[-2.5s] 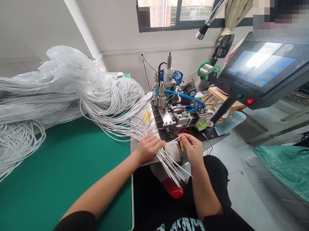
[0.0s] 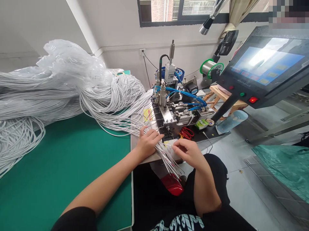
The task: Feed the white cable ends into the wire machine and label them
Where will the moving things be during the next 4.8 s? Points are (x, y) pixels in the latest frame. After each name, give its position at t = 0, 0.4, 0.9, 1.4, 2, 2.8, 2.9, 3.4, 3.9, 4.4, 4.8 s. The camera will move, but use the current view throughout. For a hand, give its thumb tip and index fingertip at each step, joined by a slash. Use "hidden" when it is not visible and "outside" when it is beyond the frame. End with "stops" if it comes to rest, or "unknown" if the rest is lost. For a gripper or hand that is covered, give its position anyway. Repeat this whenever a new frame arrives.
white cable: (169, 146) (171, 135) (170, 136) (168, 136) (167, 133) (164, 130) (164, 130) hidden hidden hidden hidden
white cable: hidden hidden hidden hidden hidden hidden hidden (165, 146) (168, 134) (168, 137) (169, 135)
right hand: (173, 147)/(173, 150) (178, 133)/(178, 137) (179, 134)/(179, 137) (176, 131)/(176, 135) (174, 132)/(176, 136) (176, 132)/(177, 137) (177, 133)/(177, 138) (167, 146)/(169, 150) (175, 134)/(176, 137) (172, 132)/(173, 136) (175, 132)/(176, 136)

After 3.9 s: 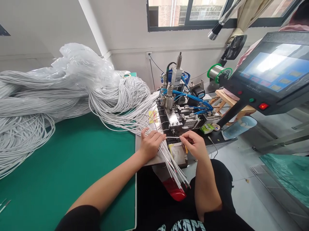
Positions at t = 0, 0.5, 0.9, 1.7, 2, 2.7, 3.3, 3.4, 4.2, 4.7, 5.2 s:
white cable: hidden hidden hidden hidden hidden (172, 140) (165, 137) (168, 136) (176, 137) (175, 137) (173, 138)
left hand: (164, 137)/(165, 136) (165, 142)/(167, 144) (161, 140)/(169, 139) (161, 141)/(167, 140) (160, 142)/(166, 137) (162, 137)/(164, 133) (167, 145)/(167, 138) (167, 145)/(167, 138) (165, 139)/(167, 140) (160, 141)/(169, 139) (161, 141)/(168, 139)
right hand: (181, 137)/(182, 141) (178, 135)/(178, 139) (180, 135)/(181, 139) (179, 137)/(181, 141) (181, 136)/(182, 141) (175, 143)/(173, 146) (166, 142)/(163, 143) (173, 140)/(169, 140) (185, 135)/(181, 134) (181, 137)/(180, 139) (179, 136)/(181, 140)

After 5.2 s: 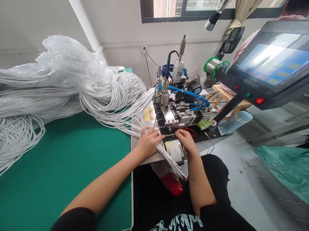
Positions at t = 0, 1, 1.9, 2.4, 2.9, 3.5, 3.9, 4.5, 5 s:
white cable: hidden hidden (174, 134) (171, 135) (170, 134) (164, 127) hidden hidden hidden
white cable: hidden hidden hidden hidden hidden hidden (171, 143) (170, 136) (171, 134)
right hand: (175, 133)/(177, 137) (177, 160)/(180, 162) (181, 131)/(180, 133) (177, 132)/(177, 135) (175, 134)/(178, 137) (181, 135)/(181, 141) (177, 146)/(177, 147) (177, 133)/(176, 135) (176, 133)/(178, 137)

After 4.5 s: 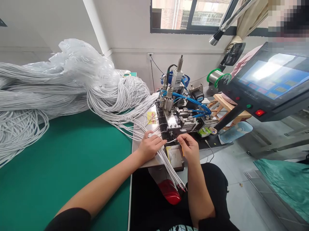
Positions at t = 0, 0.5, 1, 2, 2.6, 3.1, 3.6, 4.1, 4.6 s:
bundle of white cables: (162, 153) (162, 153) (161, 152) (160, 150) (162, 163) (162, 157) (162, 155) (162, 154) (160, 152)
white cable: hidden hidden hidden (173, 172) (181, 150) (174, 145) (172, 140) (171, 140) (166, 133)
left hand: (160, 142)/(166, 142) (158, 142)/(167, 141) (158, 143)/(166, 140) (160, 141)/(165, 137) (168, 155)/(173, 150) (163, 145)/(162, 148) (158, 143)/(166, 141) (159, 143)/(165, 142) (161, 142)/(164, 136)
right hand: (179, 138)/(178, 141) (178, 138)/(179, 142) (176, 139)/(178, 143) (177, 176)/(178, 181) (189, 148)/(188, 148) (185, 141)/(180, 139) (178, 138)/(178, 141) (176, 140)/(178, 143) (186, 143)/(185, 149)

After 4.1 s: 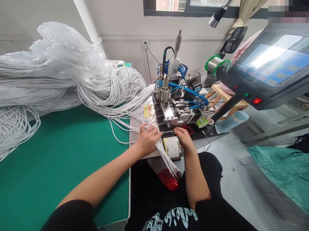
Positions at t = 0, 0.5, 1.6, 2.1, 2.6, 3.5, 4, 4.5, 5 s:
bundle of white cables: (159, 146) (158, 144) (159, 150) (157, 150) (158, 150) (159, 155) (159, 147) (160, 146) (161, 143)
white cable: (168, 132) (163, 125) hidden hidden hidden hidden hidden hidden hidden
white cable: hidden hidden hidden (171, 161) (174, 154) (175, 141) (167, 133) (171, 130) (171, 129)
left hand: (157, 135)/(162, 134) (158, 135)/(161, 128) (160, 140)/(168, 139) (158, 138)/(160, 141) (157, 138)/(161, 140) (165, 147)/(167, 144) (158, 134)/(159, 136) (158, 135)/(165, 131) (160, 137)/(167, 130)
right hand: (174, 131)/(176, 134) (183, 134)/(183, 140) (173, 167)/(174, 171) (178, 166)/(179, 170) (183, 156)/(184, 160) (183, 137)/(182, 137) (177, 130)/(173, 129) stops

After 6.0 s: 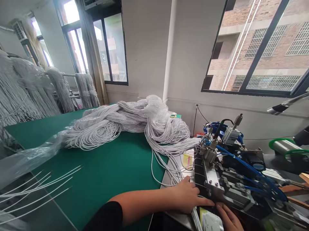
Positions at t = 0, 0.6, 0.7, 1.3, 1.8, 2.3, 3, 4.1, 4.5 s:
bundle of white cables: (195, 214) (192, 215) (193, 216) (193, 213) outside (194, 220) (198, 218) stops
white cable: (214, 203) (208, 202) (208, 202) hidden hidden hidden hidden hidden hidden
white cable: hidden hidden hidden outside outside (211, 212) (212, 202) stops
left hand: (199, 207)/(214, 203) (194, 202)/(202, 198) (194, 201)/(201, 199) (195, 196)/(204, 197) (205, 224)/(213, 225) (200, 205)/(208, 206) (198, 198)/(207, 201) (201, 202)/(208, 203) (202, 204)/(208, 203)
right hand: (216, 203)/(211, 206) (219, 209)/(217, 214) (224, 214)/(221, 220) outside outside (221, 210)/(218, 215) (218, 205)/(217, 213) stops

